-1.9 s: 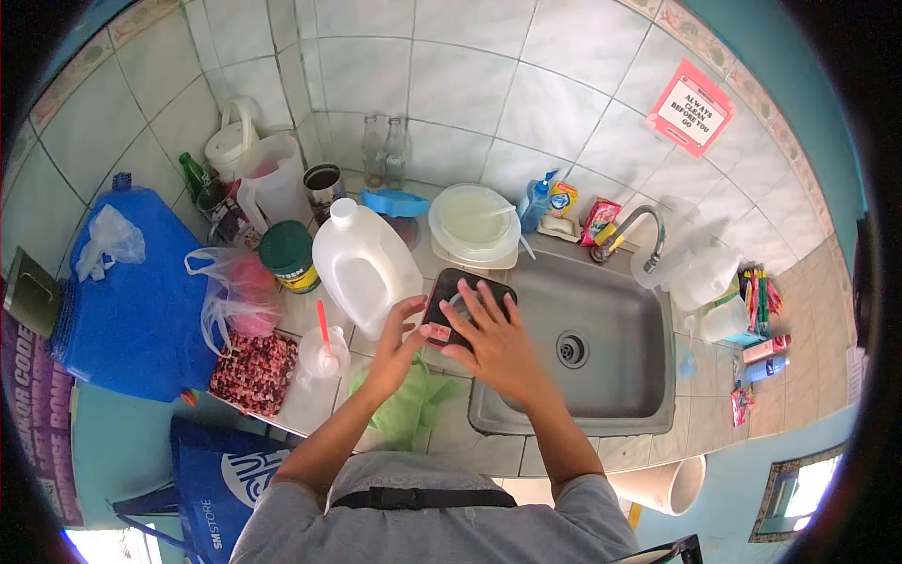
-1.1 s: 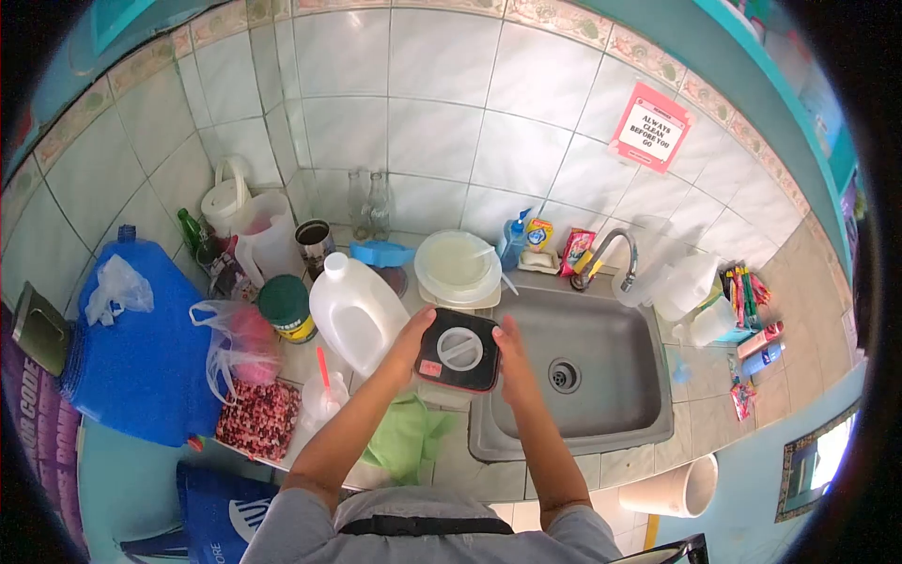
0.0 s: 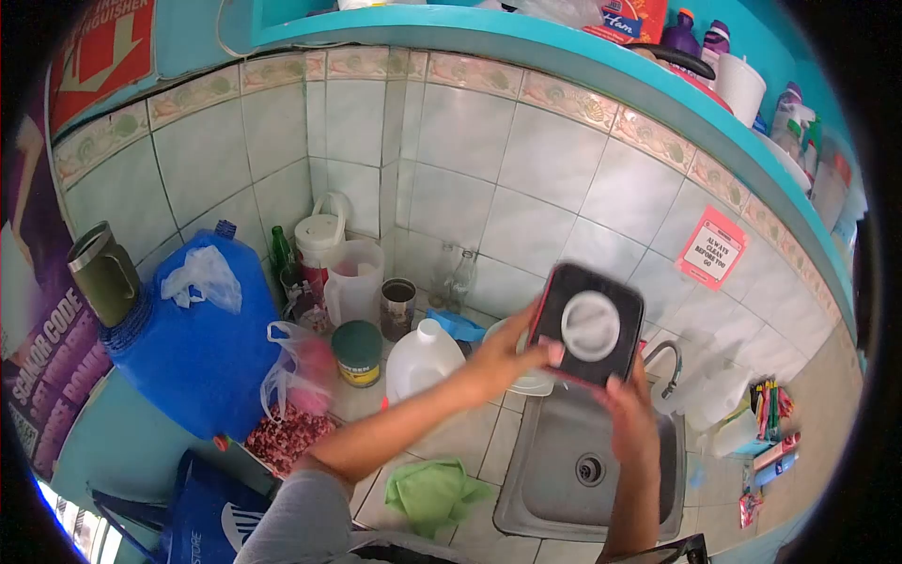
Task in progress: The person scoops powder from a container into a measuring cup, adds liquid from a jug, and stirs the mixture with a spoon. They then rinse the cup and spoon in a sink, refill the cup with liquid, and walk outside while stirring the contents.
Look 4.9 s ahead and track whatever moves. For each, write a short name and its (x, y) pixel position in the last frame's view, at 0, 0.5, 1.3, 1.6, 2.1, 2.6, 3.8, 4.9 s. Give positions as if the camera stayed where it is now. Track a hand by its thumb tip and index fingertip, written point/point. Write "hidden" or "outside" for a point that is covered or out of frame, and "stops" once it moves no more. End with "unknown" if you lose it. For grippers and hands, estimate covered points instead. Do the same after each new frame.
clear container with black lid: (586, 330) (449, 189) (410, 244) (411, 254) stops
small clear measuring cup: (377, 443) (377, 443) (377, 443) (377, 443) (377, 443) (377, 443) (495, 500) (701, 524)
red plastic spoon: (385, 403) (385, 403) (385, 403) (385, 403) (385, 403) (385, 403) (506, 470) (724, 532)
left hand: (558, 355)/(544, 296) (431, 178)/(426, 161) (405, 222)/(394, 232) (409, 231)/(392, 227) (387, 211)/(380, 194) (352, 452)/(340, 417) (472, 532)/(470, 518) (690, 538)/(689, 532)
right hand: (614, 381)/(626, 337) (470, 203)/(480, 188) (421, 252)/(431, 243) (417, 262)/(431, 257) (423, 270)/(430, 263) (502, 355)/(507, 347) outside (731, 537)/(734, 534)

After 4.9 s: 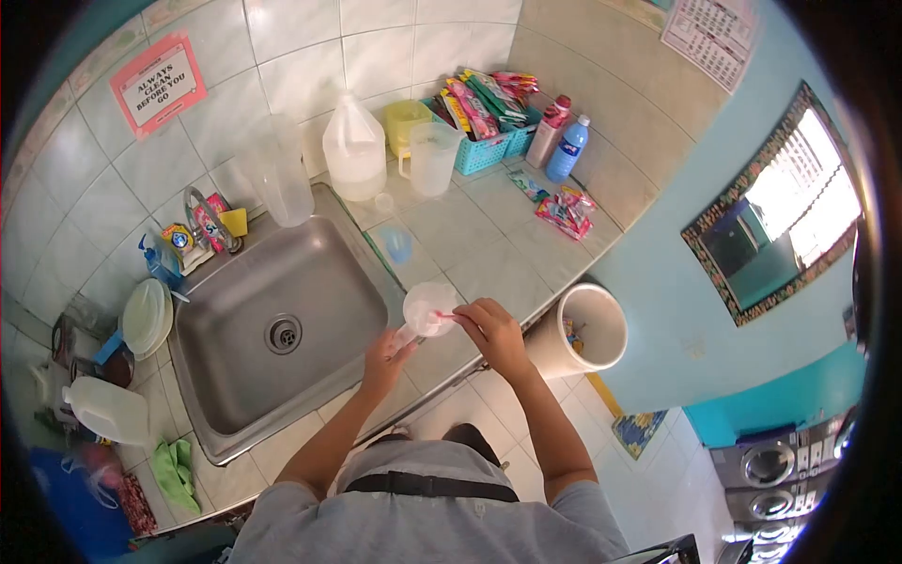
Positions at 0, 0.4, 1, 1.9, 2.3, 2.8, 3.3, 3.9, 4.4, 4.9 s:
small clear measuring cup: (428, 310) (439, 281) (439, 244) (439, 251) (440, 253) (443, 254) (441, 265) (443, 264) (307, 273) (229, 258)
red plastic spoon: (447, 316) (464, 267) (456, 240) (457, 247) (458, 250) (460, 251) (461, 265) (459, 272) (330, 274) (244, 232)
large clear measuring pitcher: (278, 176) (278, 176) (278, 176) (278, 176) (278, 176) (278, 174) (282, 214) (293, 239) stops
left hand: (413, 344)/(408, 337) (435, 313)/(427, 309) (428, 271)/(412, 257) (474, 205)/(480, 216) (263, 188)/(240, 188) (272, 180)/(265, 188) (281, 256)/(264, 257) (295, 263)/(285, 272) (299, 284)/(285, 284) (226, 273)/(212, 269)
right hand: (460, 321)/(462, 314) (477, 266)/(479, 259) (466, 236)/(464, 226) (435, 273)/(449, 236) (433, 277)/(450, 241) (432, 275)/(450, 240) (431, 285)/(446, 247) (432, 283)/(446, 249) (310, 306)/(303, 256) (227, 275)/(231, 245)

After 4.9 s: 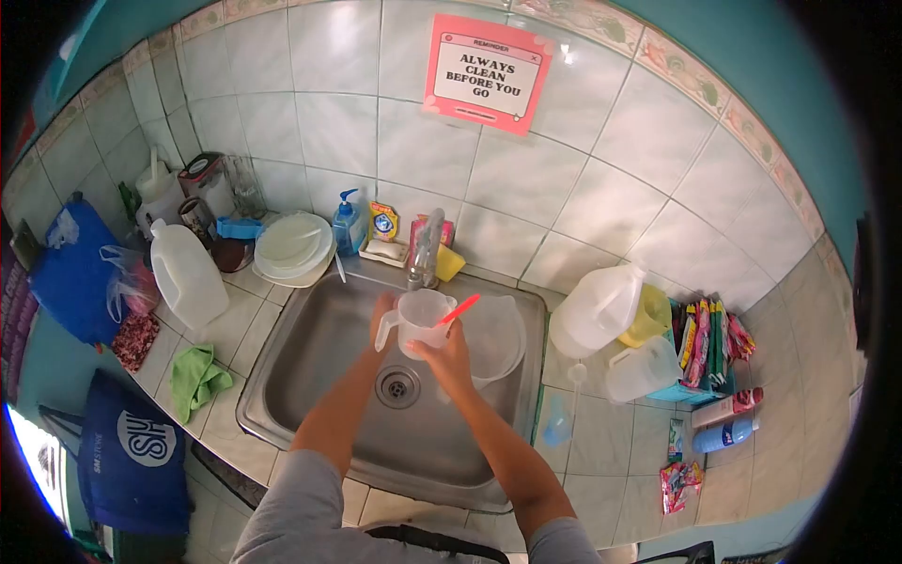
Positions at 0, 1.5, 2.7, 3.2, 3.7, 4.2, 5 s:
red plastic spoon: (459, 310) (438, 273) stops
right hand: (414, 342)/(439, 314) (406, 328)/(436, 298) stops

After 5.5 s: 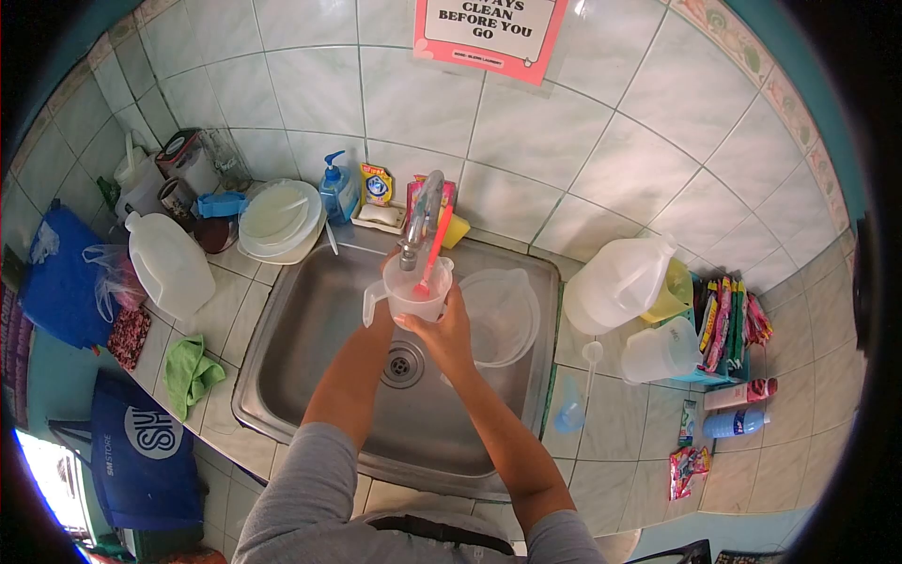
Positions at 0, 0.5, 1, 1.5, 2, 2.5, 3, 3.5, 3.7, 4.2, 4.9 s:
small clear measuring cup: (417, 289) (418, 289) (441, 344) (552, 475) (568, 462) (577, 472) (575, 470) (570, 466) stops
red plastic spoon: (437, 248) (438, 250) (457, 296) (576, 450) (603, 454) (594, 493) (578, 487) (576, 486) (594, 481) (597, 473) (591, 484)
right hand: (404, 315)/(435, 275) (403, 319)/(440, 275) (426, 380)/(462, 328) (531, 494)/(569, 467) (610, 474)/(637, 452) (601, 505)/(601, 499) (591, 503)/(592, 495) (592, 501)/(593, 494) (605, 492)/(607, 486) stops

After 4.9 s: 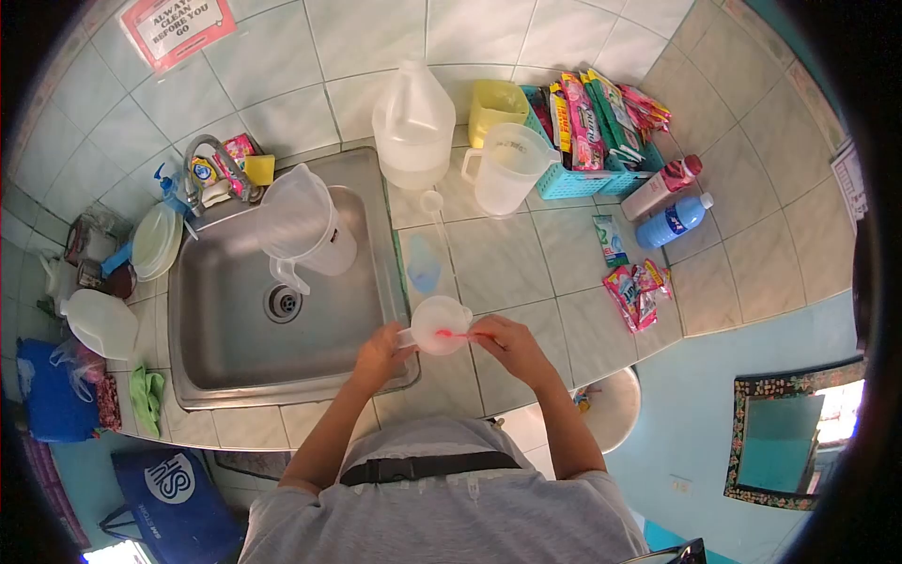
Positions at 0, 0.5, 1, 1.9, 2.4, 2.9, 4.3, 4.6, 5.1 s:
red plastic spoon: (458, 334) (457, 317) (439, 320) (443, 336) (459, 323) (456, 307) (447, 290) stops
uncapped translucent gallon jug: (413, 125) (413, 125) (413, 125) (413, 125) (413, 125) (413, 125) (418, 128) (417, 127) (377, 83)
clear measuring scoop: (433, 209) (433, 209) (433, 209) (433, 209) (433, 209) (433, 209) (435, 210) (439, 211) (468, 226)
left hand: (413, 351)/(398, 328) (414, 349)/(399, 329) (411, 348)/(397, 328) (410, 348)/(395, 331) (414, 346)/(399, 328) (417, 343)/(403, 327) (401, 102)/(390, 104) (400, 96)/(396, 108) (323, 23)/(327, 32)
right hand: (475, 340)/(473, 332) (471, 329)/(468, 322) (459, 332)/(455, 326) (457, 335)/(453, 330) (469, 323)/(467, 318) (464, 315)/(462, 310) (438, 239)/(452, 231) (446, 242)/(456, 238) (477, 254)/(475, 262)

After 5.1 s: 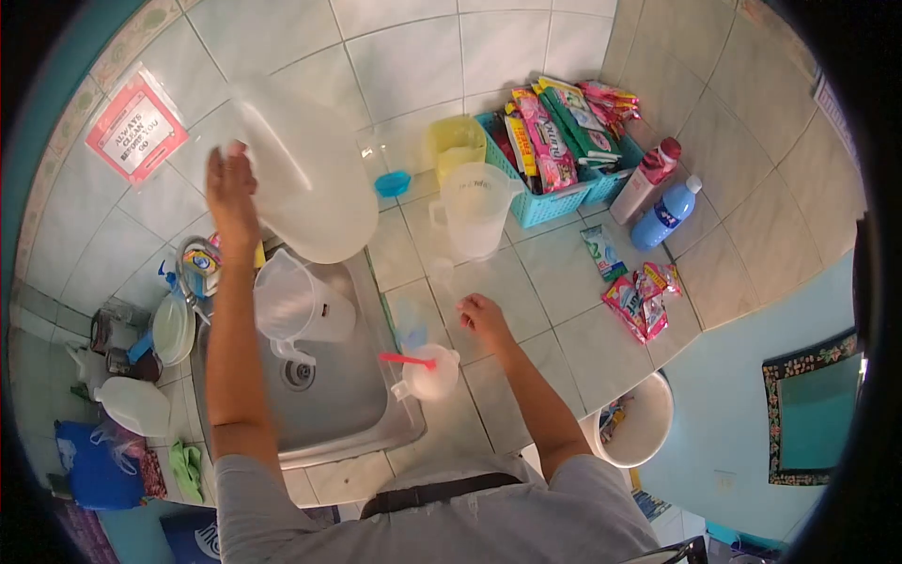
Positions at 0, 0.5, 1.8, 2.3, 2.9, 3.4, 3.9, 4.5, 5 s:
uncapped translucent gallon jug: (306, 176) (243, 406) (332, 436) (333, 429) stops
clear measuring scoop: (445, 278) (471, 333) (433, 395) stops
left hand: (231, 145)/(242, 148) (137, 359)/(152, 356) (351, 407)/(333, 396) (363, 399)/(344, 390) (372, 401)/(352, 392) (373, 399)/(354, 388) stops
right hand: (459, 304)/(460, 311) (499, 359)/(491, 368) (459, 396)/(453, 405) (463, 397)/(455, 406) stops

